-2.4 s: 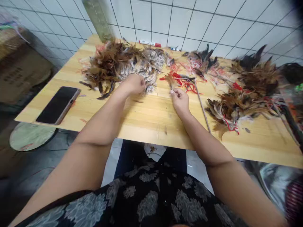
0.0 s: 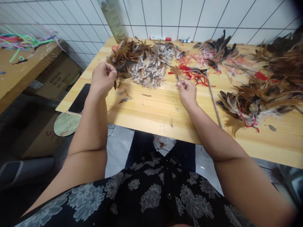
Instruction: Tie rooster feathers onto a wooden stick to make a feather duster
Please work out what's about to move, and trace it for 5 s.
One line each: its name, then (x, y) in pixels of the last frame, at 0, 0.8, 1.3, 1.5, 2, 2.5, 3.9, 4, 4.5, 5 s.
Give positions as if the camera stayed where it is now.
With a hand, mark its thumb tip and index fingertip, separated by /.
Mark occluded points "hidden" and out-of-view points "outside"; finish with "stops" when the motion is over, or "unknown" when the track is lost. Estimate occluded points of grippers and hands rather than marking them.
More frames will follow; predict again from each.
small bunch of brown rooster feathers: (177, 74) (175, 75) (176, 74) (175, 74) (177, 72) (176, 76) (170, 81) (172, 81) (170, 82) (163, 77)
left hand: (116, 73)/(117, 72) (147, 75)/(142, 74) (155, 67)/(145, 68) (147, 69)/(144, 70) (168, 69)/(158, 75) (170, 87)/(168, 86) (176, 89)/(167, 88) (175, 90)/(168, 87) (173, 91)/(168, 91) (175, 79)/(165, 85)
right hand: (174, 82)/(177, 86) (174, 83)/(176, 87) (174, 83)/(176, 88) (174, 83)/(176, 88) (174, 82)/(174, 86) (168, 78)/(172, 89) (168, 90)/(172, 94) (168, 89)/(172, 94) (163, 92)/(168, 97) (164, 89)/(165, 93)

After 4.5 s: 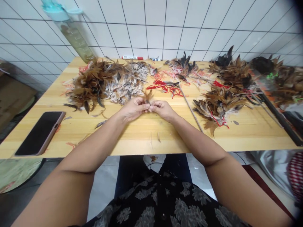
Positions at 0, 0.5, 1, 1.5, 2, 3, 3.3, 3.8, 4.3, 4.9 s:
small bunch of brown rooster feathers: (149, 98) (141, 94) (142, 94) (146, 95) (156, 85) (156, 84) (156, 85) (156, 85) (152, 87) (150, 92)
brown and white feather tuft: hidden hidden hidden hidden hidden (130, 91) (132, 93) (133, 92) (142, 89) hidden
left hand: (153, 107)/(149, 106) (152, 94)/(145, 101) (152, 97)/(144, 101) (155, 104)/(147, 103) unknown
right hand: (144, 109)/(149, 111) (144, 106)/(146, 108) (144, 106)/(146, 107) (143, 108)/(148, 109) (149, 97)/(153, 104) (147, 91)/(152, 101) (149, 92)/(154, 101) (150, 93)/(154, 102) (144, 95)/(151, 104) (142, 99)/(151, 106)

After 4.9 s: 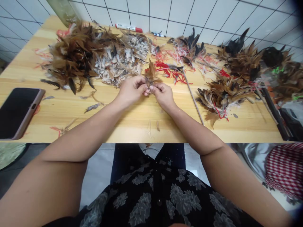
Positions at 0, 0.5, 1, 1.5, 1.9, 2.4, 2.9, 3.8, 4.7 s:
small bunch of brown rooster feathers: (151, 75) (151, 75) (151, 76) (151, 77) (151, 81) (138, 75) (141, 76) (150, 74) (148, 73)
left hand: (150, 88)/(145, 88) (147, 88)/(148, 94) (149, 89)/(145, 94) (151, 89)/(148, 89) (151, 90)/(147, 87) (150, 79)/(140, 86) (154, 83)/(144, 90) (155, 85)/(145, 87) (151, 80)/(141, 82)
right hand: (141, 82)/(150, 92) (150, 85)/(150, 89) (150, 87)/(149, 90) (144, 88)/(148, 93) (146, 91)/(148, 95) (141, 89)/(145, 93) (141, 90)/(145, 94) (143, 84)/(148, 92) (142, 84)/(150, 92)

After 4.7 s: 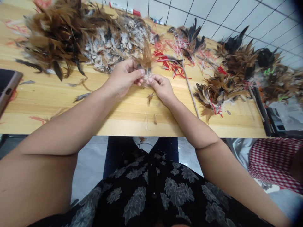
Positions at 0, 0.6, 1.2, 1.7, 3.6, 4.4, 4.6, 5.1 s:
small bunch of brown rooster feathers: (147, 63) (145, 65) (141, 65) (136, 65) (141, 69) (144, 67) (162, 58) (163, 58)
left hand: (149, 70)/(139, 72) (152, 76)/(141, 74) (154, 76)/(143, 76) (151, 71)/(143, 77) (152, 82)/(144, 82) (152, 79)/(144, 78) (151, 81)/(149, 80) (150, 92)/(148, 92)
right hand: (140, 75)/(148, 84) (139, 77)/(146, 84) (138, 80)/(144, 85) (136, 79)/(145, 84) (141, 82)/(143, 85) (140, 79)/(146, 85) (148, 66)/(156, 77) (152, 66)/(155, 78)

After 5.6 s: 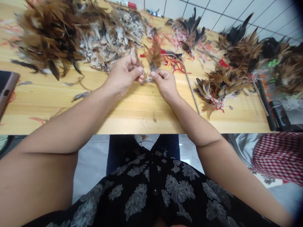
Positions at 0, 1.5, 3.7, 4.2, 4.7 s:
small bunch of brown rooster feathers: (154, 58) (161, 53) (139, 64) stops
left hand: (151, 68)/(139, 68) (146, 74)/(136, 74) (143, 81)/(136, 74) (143, 81)/(135, 75) (139, 84)/(137, 76)
right hand: (143, 66)/(151, 79) (150, 63)/(152, 74) (135, 78)/(140, 80) (134, 81)/(144, 81) (132, 83)/(140, 84)

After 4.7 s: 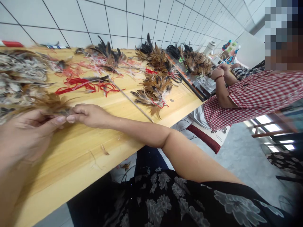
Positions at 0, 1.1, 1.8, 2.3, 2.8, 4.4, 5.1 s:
small bunch of brown rooster feathers: (53, 106) (31, 104) (23, 103) (34, 104) (56, 105) (68, 76) (67, 91)
piece of red string: hidden hidden hidden hidden hidden (68, 90) (70, 122)
left hand: (67, 124)/(59, 117) (71, 119)/(57, 114) (65, 114)/(54, 115) (68, 110)/(58, 113) (81, 111)/(71, 108) (65, 81)/(66, 80) (61, 108)/(51, 111)
right hand: (56, 128)/(72, 122) (46, 120)/(66, 116) (54, 126)/(67, 119) (58, 114)/(68, 114) (53, 122)/(74, 118) (75, 89)/(76, 94) (65, 104)/(82, 110)

